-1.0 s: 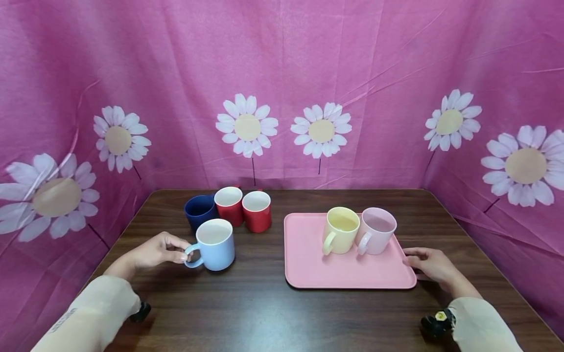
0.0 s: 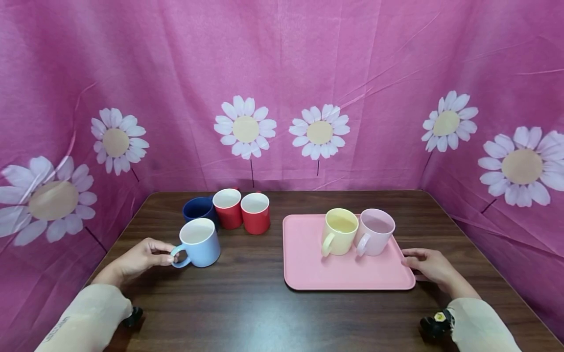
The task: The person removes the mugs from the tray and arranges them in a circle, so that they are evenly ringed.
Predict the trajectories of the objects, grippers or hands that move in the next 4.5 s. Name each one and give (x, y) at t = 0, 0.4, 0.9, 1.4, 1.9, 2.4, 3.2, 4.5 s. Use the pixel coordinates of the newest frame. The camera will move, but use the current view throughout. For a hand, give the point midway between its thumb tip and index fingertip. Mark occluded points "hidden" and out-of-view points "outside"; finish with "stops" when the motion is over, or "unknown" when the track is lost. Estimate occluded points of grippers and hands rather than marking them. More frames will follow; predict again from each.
left hand: (177, 262) (176, 261) (176, 256) (176, 224) (209, 204) (254, 204) (309, 231) (338, 246)

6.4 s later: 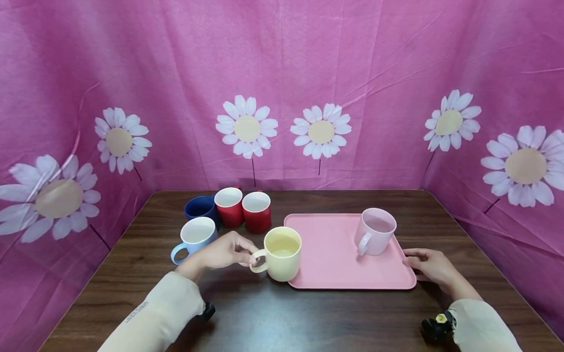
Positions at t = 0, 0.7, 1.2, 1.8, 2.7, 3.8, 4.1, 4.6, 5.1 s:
yellow mug: (283, 254) (243, 257) (230, 256) stops
left hand: (263, 265) (222, 274) (209, 273) (207, 272) (192, 259) (243, 205) (268, 203) (308, 219) (344, 235)

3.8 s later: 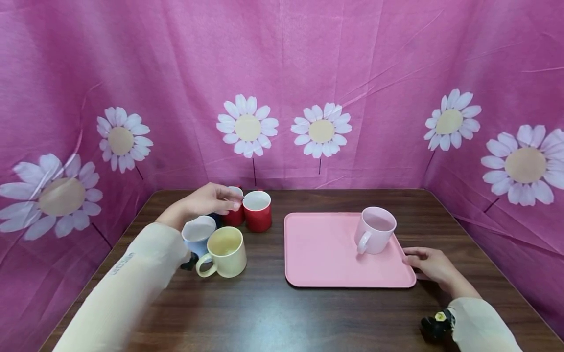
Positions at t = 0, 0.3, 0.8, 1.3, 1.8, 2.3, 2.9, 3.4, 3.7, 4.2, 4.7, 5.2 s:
pale pink mug: (376, 231) (376, 231) (376, 231) (376, 231) (376, 231) (376, 231) (376, 231) (375, 233) (367, 232) (345, 233) (315, 229) (286, 230)
left hand: (243, 203) (269, 202) (308, 218) (344, 234) (361, 239) (374, 242) (375, 246) (367, 245) (356, 243) (332, 242) (306, 243) (290, 249)

